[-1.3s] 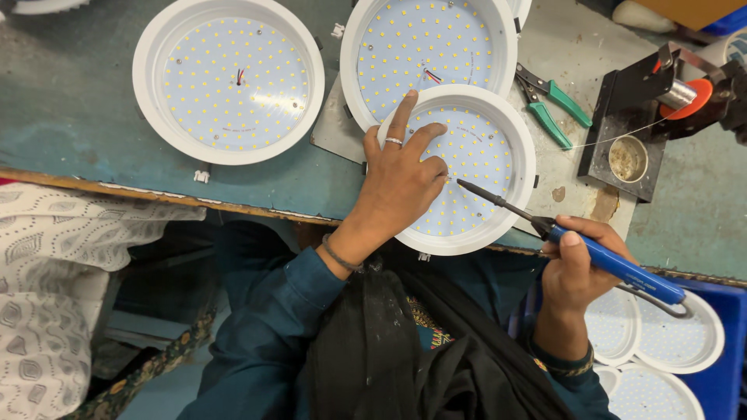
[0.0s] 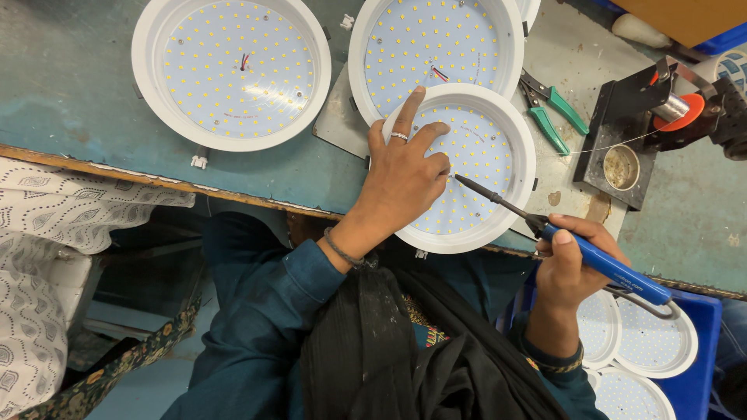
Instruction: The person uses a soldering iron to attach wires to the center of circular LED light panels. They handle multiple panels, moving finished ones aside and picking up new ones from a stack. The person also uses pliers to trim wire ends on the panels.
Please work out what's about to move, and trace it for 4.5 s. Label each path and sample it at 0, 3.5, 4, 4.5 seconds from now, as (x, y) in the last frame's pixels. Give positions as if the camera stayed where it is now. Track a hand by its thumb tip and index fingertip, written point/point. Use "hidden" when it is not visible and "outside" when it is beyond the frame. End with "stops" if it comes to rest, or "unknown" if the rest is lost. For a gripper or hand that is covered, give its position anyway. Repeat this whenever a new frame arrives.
blue soldering iron: (570, 241) (503, 155) (511, 163) (492, 178)
round white LED panel: (455, 169) hidden outside hidden
round white LED panel: (435, 49) (435, 49) (426, 54) (423, 160)
right hand: (565, 232)/(563, 219) (444, 184)/(495, 158) (445, 189)/(501, 166) (437, 204)/(485, 178)

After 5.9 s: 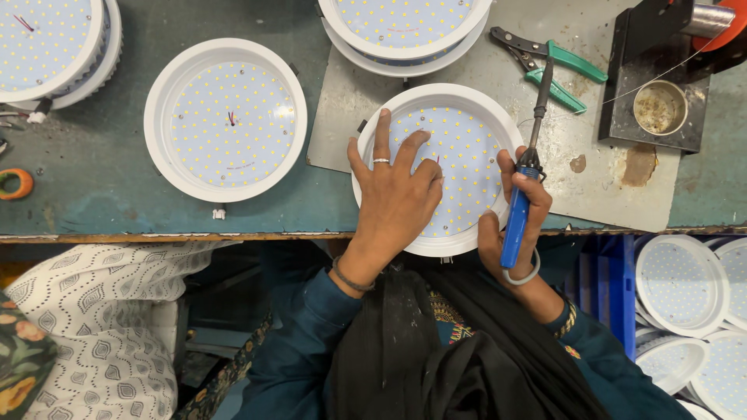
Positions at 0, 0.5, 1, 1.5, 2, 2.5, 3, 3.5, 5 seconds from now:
blue soldering iron: (526, 170) (582, 185) (612, 184) (737, 233) (699, 222) (692, 218) (705, 221) (578, 198) (583, 190)
right hand: (492, 216)/(513, 180) (524, 209)/(576, 183) (604, 225)/(629, 172) outside/(746, 224) (726, 214)/(703, 212) (715, 209)/(695, 207) outside/(740, 228) (590, 186)/(578, 186) (601, 180)/(587, 178)

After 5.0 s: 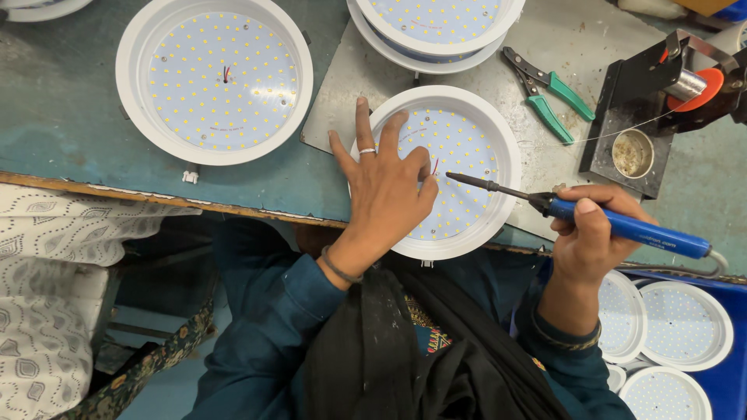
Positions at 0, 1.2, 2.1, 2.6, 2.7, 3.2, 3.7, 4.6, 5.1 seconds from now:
blue soldering iron: (568, 210) (561, 208) (594, 190) (528, 172) (527, 167) (524, 167) (524, 166) (529, 178) (523, 184)
round white LED panel: (434, 173) (432, 173) (430, 202) (451, 162) (452, 160) (456, 158) (455, 156) (452, 171) (449, 179)
left hand: (430, 178)/(418, 181) (426, 178)/(418, 178) (407, 137)/(407, 113) (371, 204)/(361, 182) (378, 183)/(378, 166) (417, 172)/(451, 169) (419, 154)/(447, 162) (434, 189)/(438, 186) (444, 190)/(436, 190)
right hand: (588, 203)/(572, 200) (576, 200)/(560, 197) (604, 236)/(614, 189) (483, 209)/(521, 175) (489, 210)/(520, 169) (494, 211)/(517, 169) (493, 212)/(516, 171) (490, 216)/(521, 180) (500, 222)/(517, 192)

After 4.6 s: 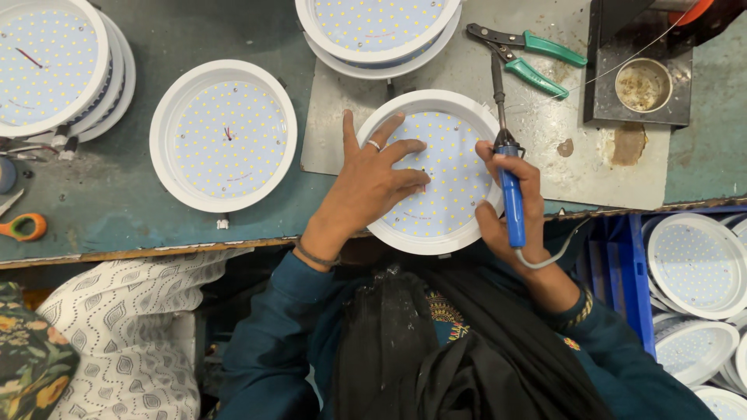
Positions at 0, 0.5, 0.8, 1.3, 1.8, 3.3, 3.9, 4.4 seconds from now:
blue soldering iron: (508, 157) (506, 165) (512, 187) (519, 189) (589, 210) (549, 209) (552, 215) (541, 220)
round white LED panel: (430, 171) (429, 179) (434, 181) (427, 184) (422, 186) (421, 192) stops
left hand: (419, 193)/(422, 189) (427, 191)/(419, 192) (430, 195)/(422, 195) (421, 195)/(414, 196) (418, 196)/(409, 196) stops
right hand: (483, 204)/(495, 163) (498, 208)/(497, 175) (488, 225)/(498, 199) (500, 218)/(520, 190) (608, 211)/(613, 195) (546, 200)/(547, 197) (550, 204)/(554, 202) (533, 210)/(537, 207)

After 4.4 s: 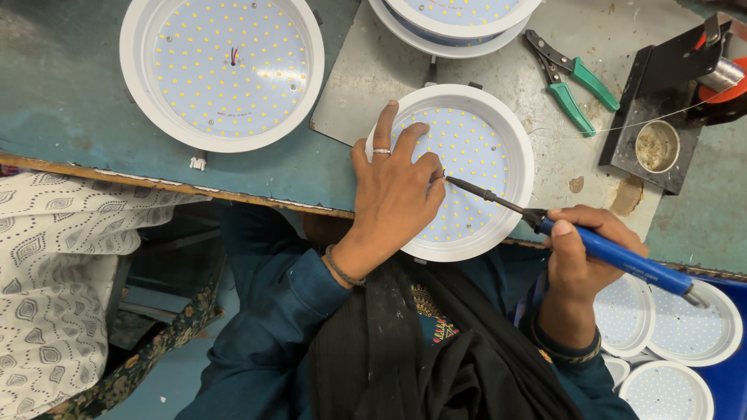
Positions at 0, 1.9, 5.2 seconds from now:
blue soldering iron: (566, 232) (683, 200) (616, 169)
round white LED panel: (447, 173) outside hidden
left hand: (438, 184)/(432, 177) outside unknown
right hand: (564, 221)/(561, 218) (684, 238)/(663, 229) (633, 167)/(618, 173)

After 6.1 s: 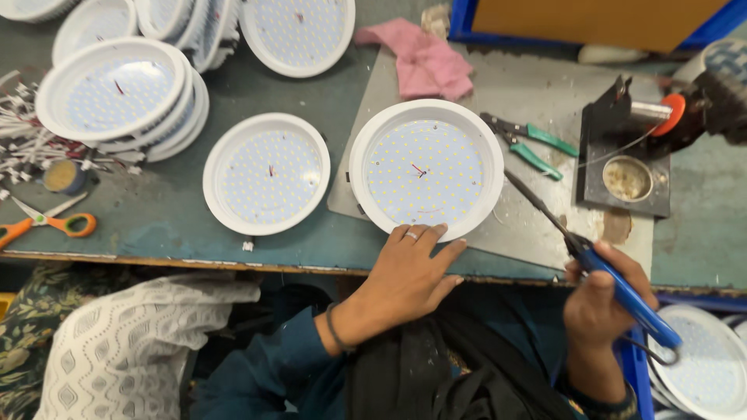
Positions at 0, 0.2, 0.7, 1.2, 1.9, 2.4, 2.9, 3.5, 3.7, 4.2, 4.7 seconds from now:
blue soldering iron: (587, 254) (554, 242) (501, 206) (498, 226) (494, 229) (507, 216) (450, 179) (451, 174) (455, 171) (453, 174) (480, 173)
round white LED panel: (426, 170) (428, 204) (429, 214) (430, 212) (427, 213) (430, 213) (436, 212) stops
left hand: (456, 283)/(460, 242) (448, 314)/(447, 276) (422, 278)/(416, 262) (411, 228)/(407, 206) (425, 218)/(418, 204) (425, 219)/(424, 218) (423, 222)/(419, 216) (415, 215)/(413, 213) (409, 216)/(411, 212) (407, 217)/(410, 210) (420, 220)/(415, 220)
right hand: (601, 277)/(597, 251) (553, 266)/(561, 231) (481, 244)/(492, 207) (459, 260)/(485, 232) (451, 261)/(483, 234) (463, 254)/(492, 225) (451, 232)/(436, 195) (454, 223)/(438, 189) (453, 222)/(443, 185) (451, 226)/(442, 185) (464, 221)/(469, 182)

